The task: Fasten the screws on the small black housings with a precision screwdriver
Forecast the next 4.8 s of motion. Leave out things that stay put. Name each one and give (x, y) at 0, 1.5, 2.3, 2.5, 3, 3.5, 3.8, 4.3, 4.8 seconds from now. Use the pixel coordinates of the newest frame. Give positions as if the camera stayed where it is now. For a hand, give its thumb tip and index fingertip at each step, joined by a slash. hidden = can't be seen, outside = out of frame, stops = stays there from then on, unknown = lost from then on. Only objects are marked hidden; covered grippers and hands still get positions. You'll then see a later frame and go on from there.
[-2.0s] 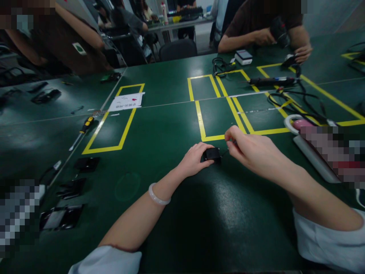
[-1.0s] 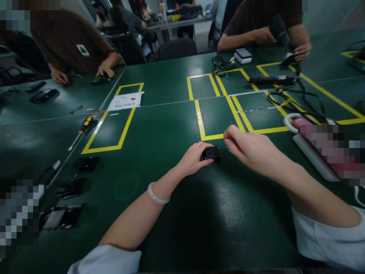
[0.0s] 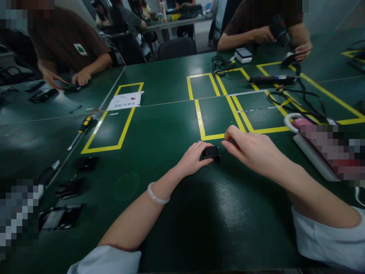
precision screwdriver: (230, 142) (231, 143) (230, 143) (230, 143) (230, 141) (234, 143) (235, 141) stops

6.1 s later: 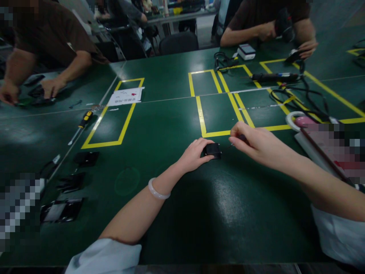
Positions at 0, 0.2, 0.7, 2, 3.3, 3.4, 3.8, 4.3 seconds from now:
precision screwdriver: (241, 139) (240, 139) (236, 140) (234, 140) stops
right hand: (231, 141)/(234, 140) (229, 140)/(233, 139) (228, 140)/(235, 142) (229, 138)/(230, 136) (228, 137)/(228, 134) (230, 138)/(229, 133) (224, 138)/(229, 139) (229, 137)/(228, 136)

